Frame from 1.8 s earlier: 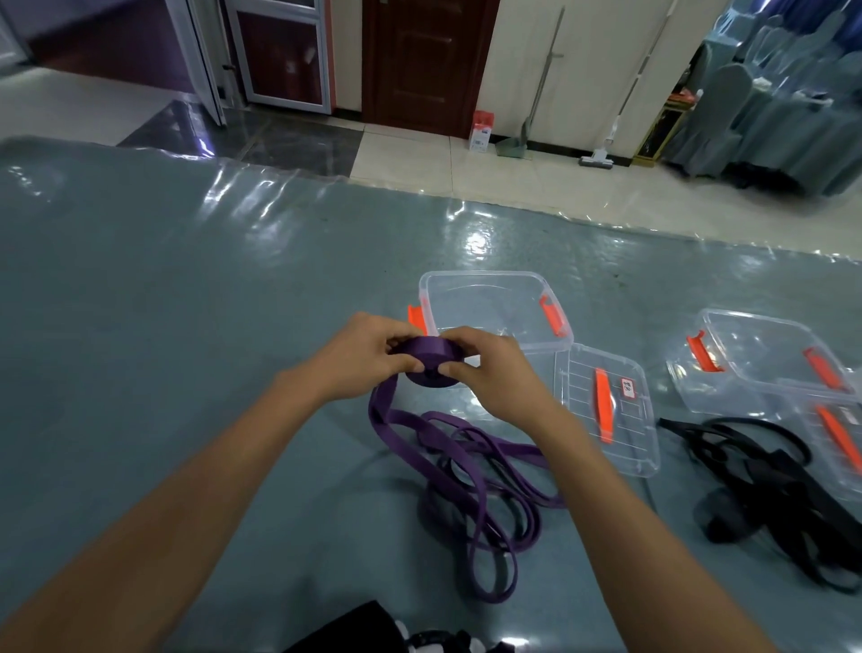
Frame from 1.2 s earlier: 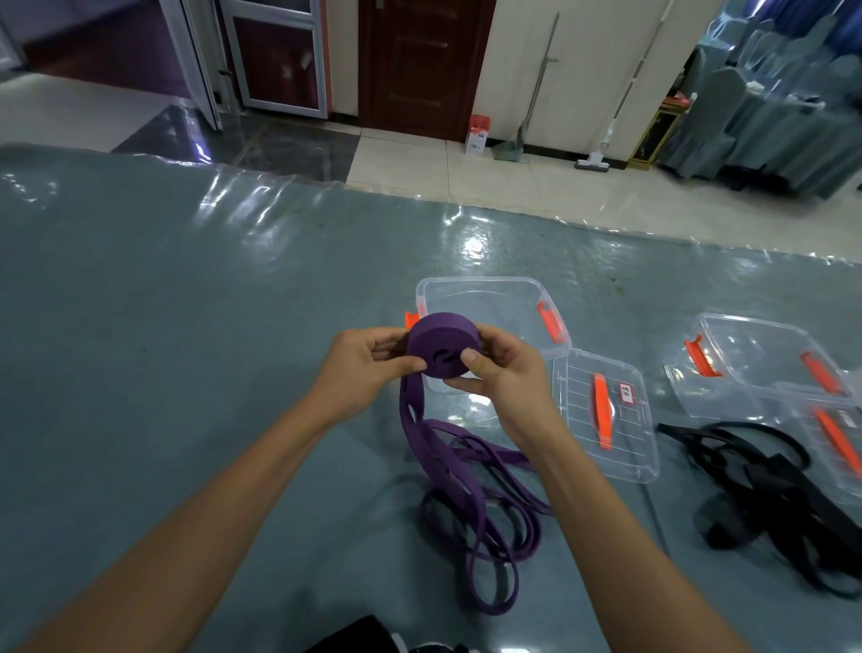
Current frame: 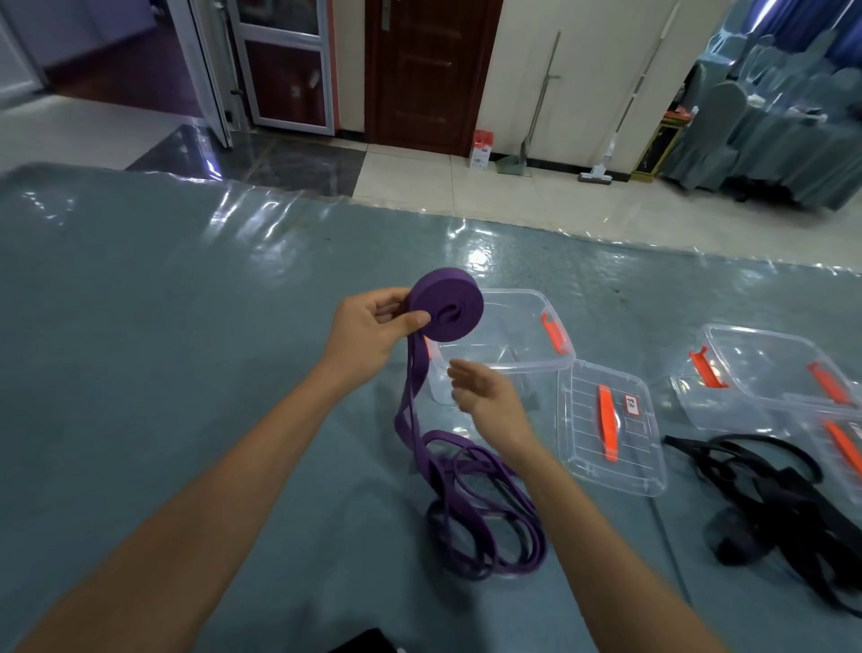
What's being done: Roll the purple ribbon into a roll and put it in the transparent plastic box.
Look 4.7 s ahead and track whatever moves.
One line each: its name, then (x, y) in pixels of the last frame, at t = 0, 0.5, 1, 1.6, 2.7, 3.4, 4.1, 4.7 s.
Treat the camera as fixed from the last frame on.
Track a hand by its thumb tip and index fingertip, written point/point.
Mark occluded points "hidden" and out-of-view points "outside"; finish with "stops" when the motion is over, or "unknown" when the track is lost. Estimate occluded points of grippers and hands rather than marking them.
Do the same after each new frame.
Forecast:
purple ribbon: (446, 306) (429, 271) (441, 284) (429, 376) (447, 371) (448, 368) (452, 383) (448, 385)
left hand: (427, 319)/(427, 294) (410, 286)/(406, 258) (419, 299)/(422, 268) (417, 377)/(431, 362) (426, 385)/(429, 349) (424, 384)/(429, 351) (433, 399)/(438, 360) (438, 394)/(447, 369)
right hand: (455, 392)/(450, 363) (441, 363)/(429, 360) (452, 383)/(442, 366) (441, 388)/(437, 360) (463, 381)/(460, 360) (462, 380)/(463, 348) (465, 393)/(465, 362) (458, 395)/(452, 368)

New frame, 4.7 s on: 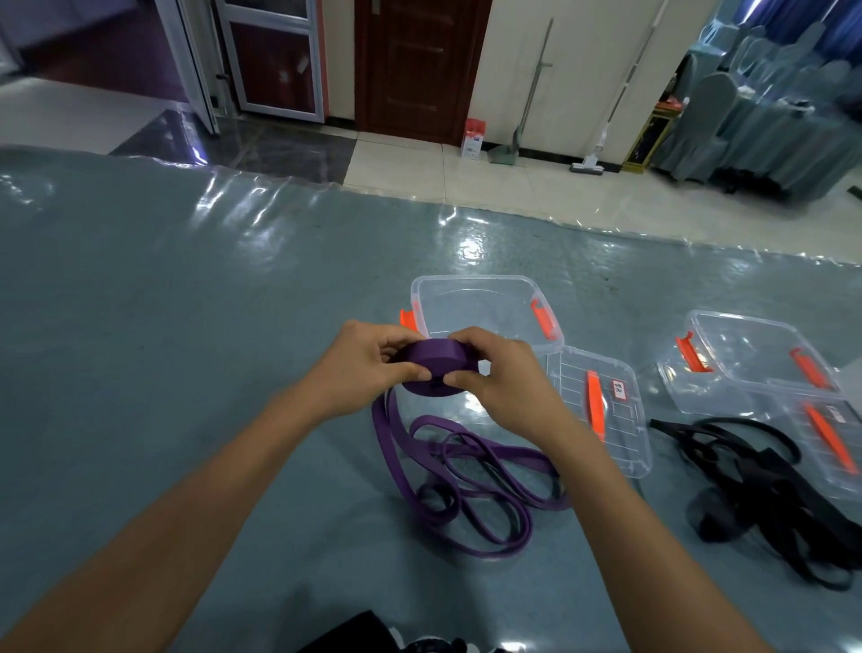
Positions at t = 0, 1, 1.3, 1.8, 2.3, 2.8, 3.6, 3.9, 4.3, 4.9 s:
purple ribbon: (436, 366) (446, 365) (448, 356) (444, 373) (449, 363) (452, 366) (452, 366) (451, 364) (447, 387) (455, 378)
left hand: (426, 375)/(435, 350) (430, 375)/(439, 348) (422, 371)/(429, 337) (427, 384)/(436, 356) (424, 372)/(430, 342) (428, 383)/(433, 346) (428, 378)/(434, 345) (426, 379)/(430, 344) (429, 397)/(438, 362) (432, 388)/(439, 353)
right hand: (446, 376)/(440, 350) (461, 376)/(457, 351) (468, 369)/(467, 343) (459, 385)/(453, 356) (465, 374)/(469, 344) (476, 372)/(470, 343) (474, 373)/(469, 350) (476, 375)/(472, 351) (462, 397)/(458, 371) (477, 383)/(479, 340)

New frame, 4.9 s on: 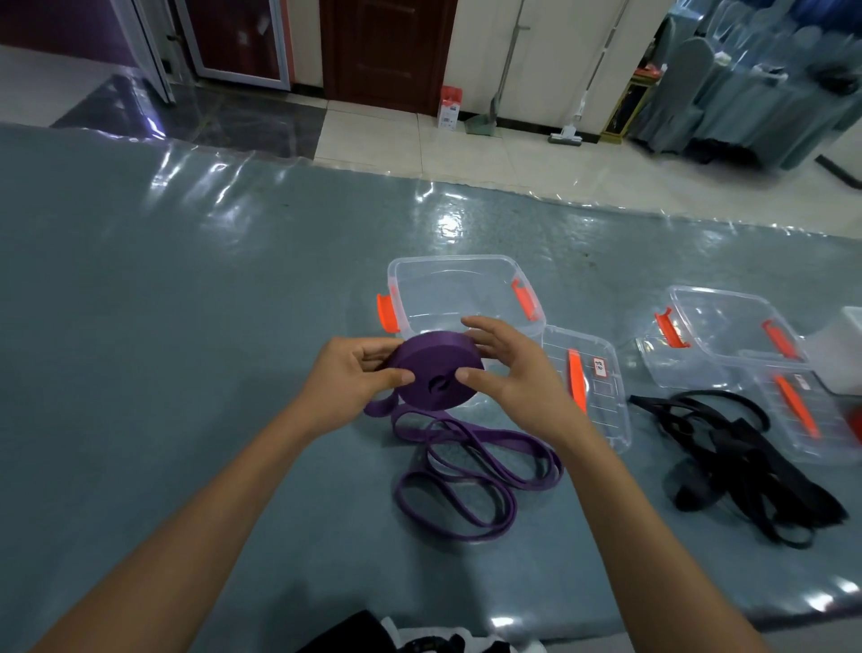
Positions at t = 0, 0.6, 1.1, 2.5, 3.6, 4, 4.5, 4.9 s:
purple ribbon: (435, 370) (494, 337) (485, 295) (438, 327) stops
purple ribbon: (469, 471) (469, 471) (469, 471) (469, 471) (469, 471) (469, 471) (458, 470) (448, 473)
left hand: (411, 380)/(418, 344) (471, 327)/(475, 293) (451, 291)/(455, 278) (429, 327)/(412, 319) (484, 322)/(482, 315) (490, 415)/(492, 402) (438, 477)/(448, 459) (420, 465)/(421, 449)
right hand: (459, 373)/(460, 328) (521, 340)/(517, 314) (505, 292)/(501, 289) (445, 321)/(441, 324) (516, 308)/(499, 296) (545, 423)/(529, 406) (501, 448)/(488, 431) (457, 432)/(449, 429)

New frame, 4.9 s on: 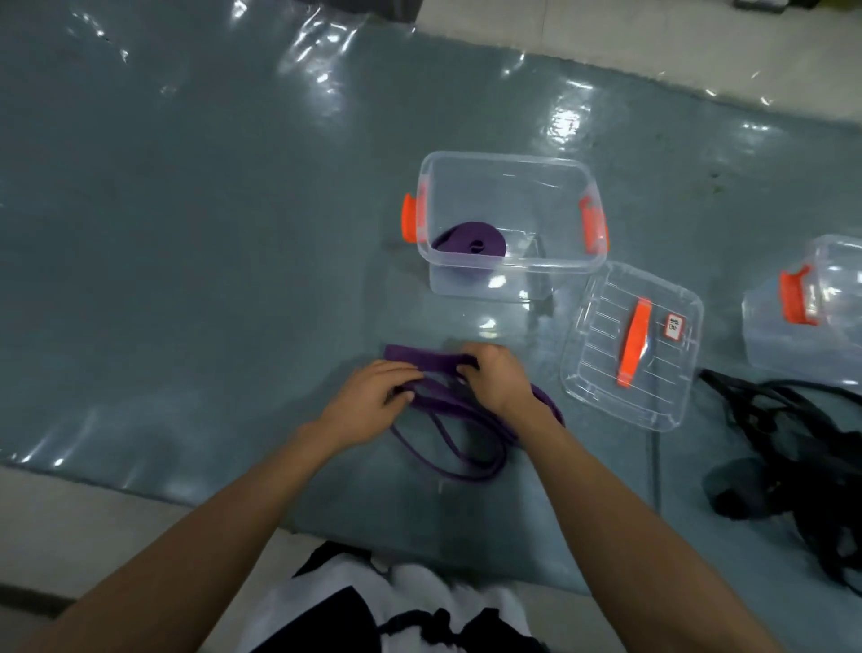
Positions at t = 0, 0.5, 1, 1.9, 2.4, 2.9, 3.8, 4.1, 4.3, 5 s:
purple ribbon: (451, 404) (463, 361) (473, 328) (512, 245) (607, 243) (625, 255) (578, 286) (591, 270) (580, 272) (554, 308)
left hand: (412, 391)/(420, 375) (429, 292)/(436, 285) (437, 256)/(444, 250) (494, 247)/(493, 238) (593, 278)/(593, 249) (619, 295)/(628, 259) (589, 307)/(602, 288) (599, 305)/(606, 272) (593, 304)/(600, 277) (575, 334)/(565, 322)
right hand: (465, 366)/(458, 361) (476, 324)/(468, 312) (483, 320)/(476, 300) (536, 259)/(541, 221) (645, 260)/(644, 229) (666, 268)/(672, 248) (619, 298)/(624, 291) (639, 279)/(633, 280) (615, 281)/(609, 287) (582, 326)/(569, 307)

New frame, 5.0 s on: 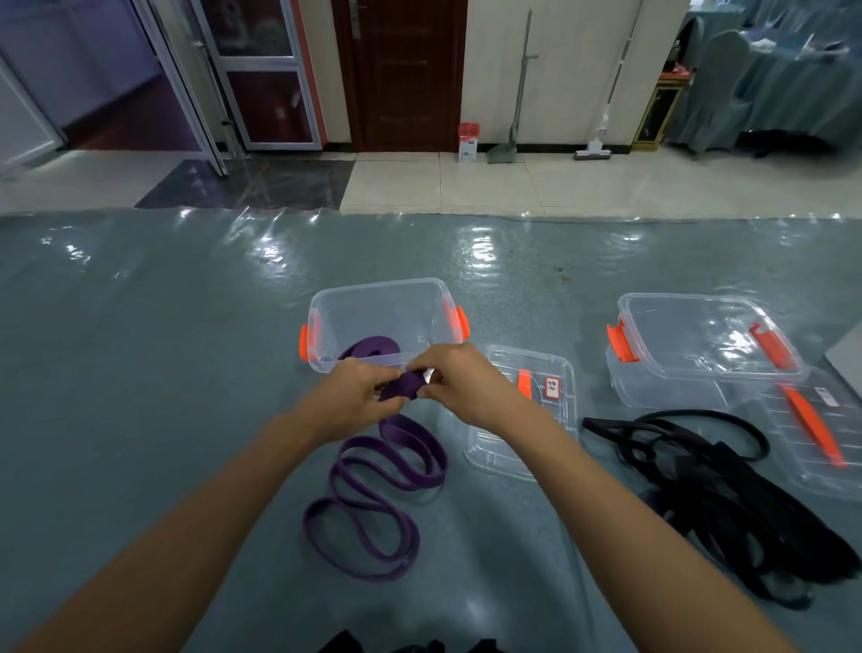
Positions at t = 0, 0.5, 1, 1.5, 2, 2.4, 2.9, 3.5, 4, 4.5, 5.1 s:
purple ribbon: (407, 385) (418, 360) (412, 374) (418, 361) (416, 367) (415, 369) (421, 357) (413, 354) (412, 368) (417, 348) (410, 348)
left hand: (406, 397)/(408, 392) (415, 377)/(413, 346) (407, 382)/(416, 354) (414, 377)/(415, 342) (416, 378)/(418, 344) (403, 382)/(402, 346) (411, 371)/(409, 337) (404, 369)/(404, 334) (407, 375)/(415, 351) (402, 365)/(402, 332) (400, 358)/(404, 333)
right hand: (418, 392)/(405, 379) (432, 369)/(426, 350) (426, 385)/(411, 362) (427, 381)/(425, 358) (441, 373)/(421, 362) (429, 382)/(422, 361) (432, 373)/(429, 351) (428, 371)/(423, 347) (424, 377)/(417, 353) (432, 363)/(425, 344) (424, 357)/(418, 336)

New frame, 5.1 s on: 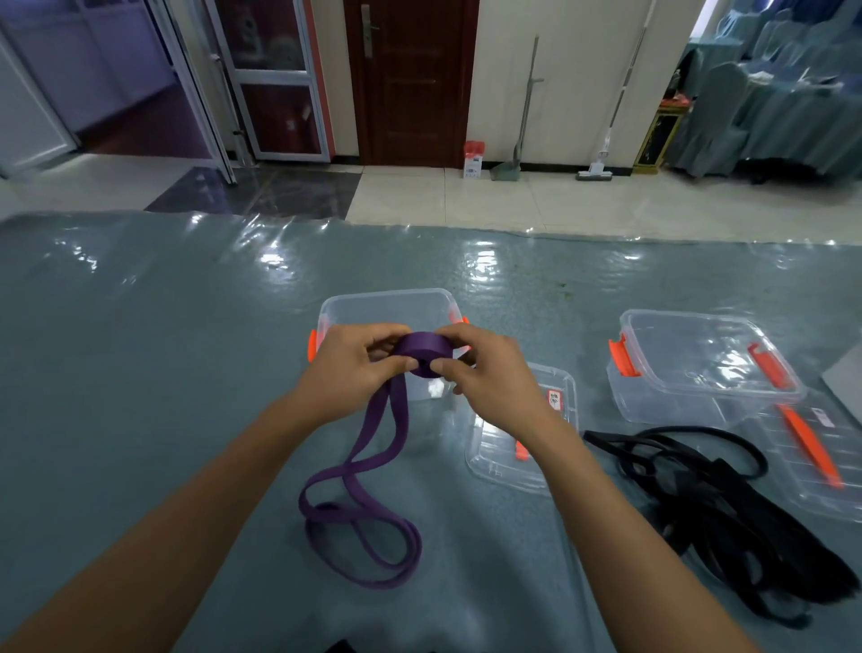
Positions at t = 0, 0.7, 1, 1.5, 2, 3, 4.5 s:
purple ribbon: (423, 354) (392, 293) (349, 256) (231, 202) (228, 304) (233, 349) (229, 368)
left hand: (412, 364)/(417, 339) (382, 306)/(377, 275) (331, 268)/(326, 237) (220, 219)/(200, 174) (218, 317)/(211, 288) (222, 364)/(218, 333) (218, 373)/(225, 346)
right hand: (436, 363)/(430, 343) (389, 390)/(396, 361) (351, 376)/(344, 382) (287, 283)/(294, 297) (263, 390)/(273, 361) (247, 361)/(254, 335) (243, 376)/(234, 351)

